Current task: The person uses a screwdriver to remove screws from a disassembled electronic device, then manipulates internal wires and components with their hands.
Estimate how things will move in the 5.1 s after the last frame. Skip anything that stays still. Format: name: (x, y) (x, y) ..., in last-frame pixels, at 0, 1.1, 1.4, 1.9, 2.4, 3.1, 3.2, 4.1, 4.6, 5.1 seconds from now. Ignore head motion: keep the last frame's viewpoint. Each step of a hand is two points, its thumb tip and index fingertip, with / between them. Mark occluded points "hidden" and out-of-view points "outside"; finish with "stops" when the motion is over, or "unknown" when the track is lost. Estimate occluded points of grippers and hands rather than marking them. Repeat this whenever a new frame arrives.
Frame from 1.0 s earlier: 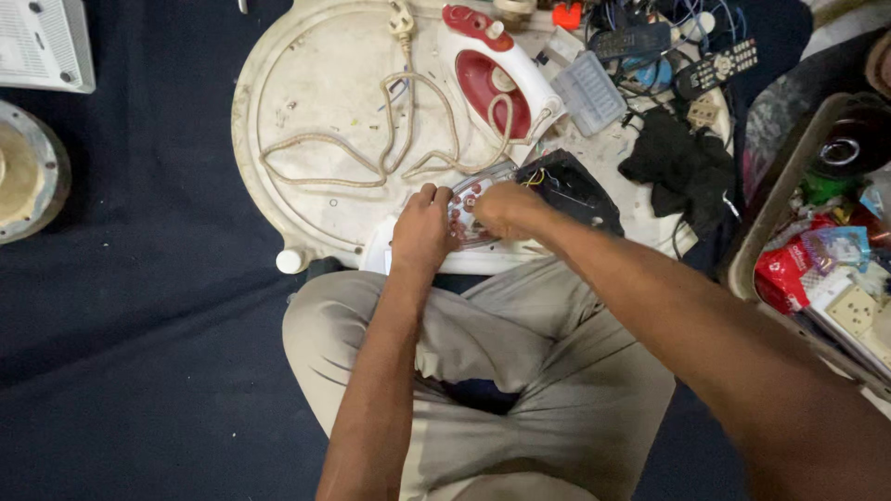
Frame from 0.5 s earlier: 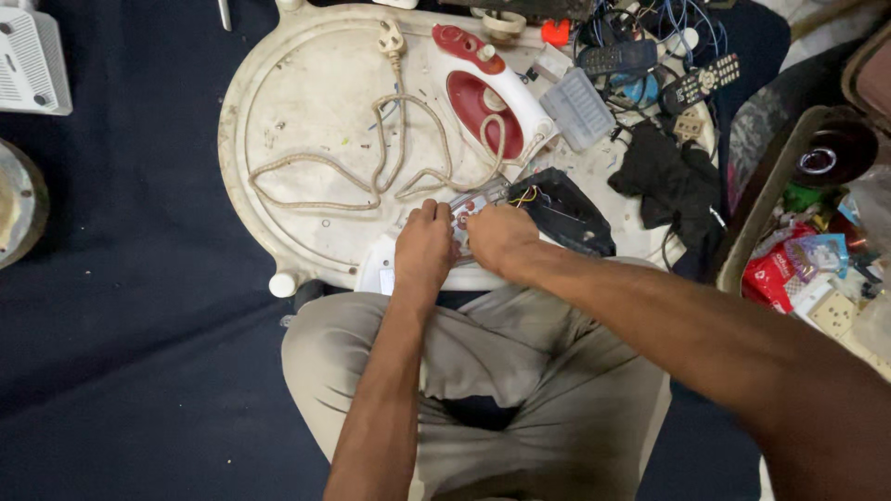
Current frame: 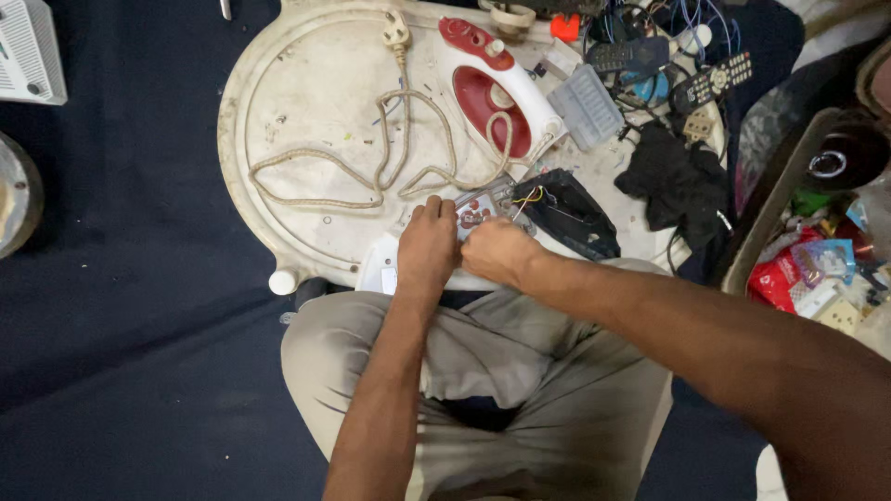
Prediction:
small screwdriver: (464, 245) (477, 238) (479, 231) (475, 233) (471, 238) (474, 235) (472, 236) (487, 234) (497, 240) (502, 229)
left hand: (449, 241)/(449, 216) (457, 242)/(456, 215) (455, 237)/(452, 214) (448, 234)/(447, 215) (451, 232)/(446, 215) (454, 241)/(447, 215) (450, 241)/(446, 214) (493, 257)/(498, 214) (483, 244)/(481, 240) (477, 237)/(469, 233)
right hand: (482, 260)/(493, 261) (488, 233)/(495, 235) (487, 234)/(491, 234) (488, 242)/(490, 242) (489, 253)/(490, 252) (487, 245)/(489, 246) (488, 248)/(489, 249) (479, 221)/(468, 240) (558, 247)/(517, 255) (566, 239)/(524, 240)

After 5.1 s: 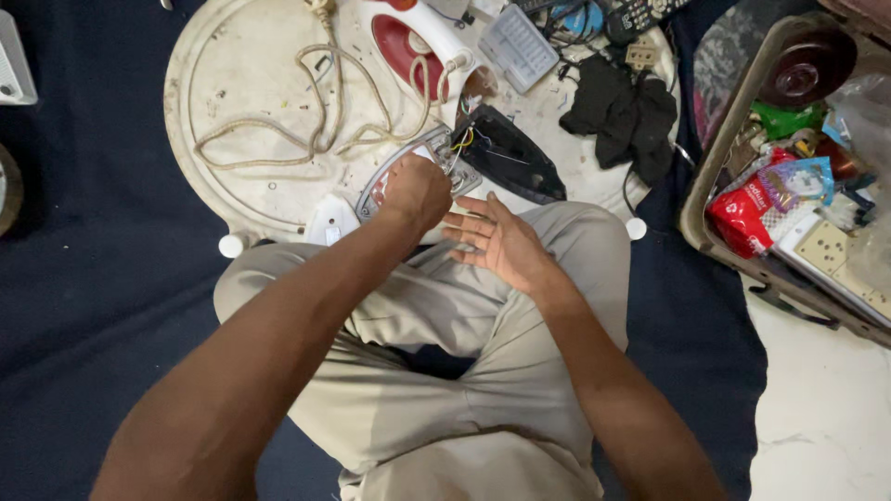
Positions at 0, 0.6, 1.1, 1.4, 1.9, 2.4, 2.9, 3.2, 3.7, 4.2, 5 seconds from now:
small screwdriver: (445, 199) (450, 201) hidden hidden hidden hidden hidden hidden hidden (435, 218) (437, 220)
left hand: (421, 208)/(414, 205) (423, 223)/(419, 214) (440, 214)/(435, 208) (436, 212)/(428, 199) (422, 215)/(413, 209) (437, 212)/(423, 195) (433, 221)/(425, 218) (436, 206)/(430, 204) (427, 202)/(424, 193) (417, 211)/(411, 208) (431, 224)/(430, 226)
right hand: (490, 196)/(455, 203) (442, 224)/(452, 189) (426, 233)/(434, 200) (422, 210)/(430, 184) (422, 216)/(429, 200) (430, 210)/(426, 198) (421, 217)/(429, 204) (421, 216)/(426, 203) (424, 208)/(427, 202) (422, 212)/(428, 196) (419, 215)/(426, 197)

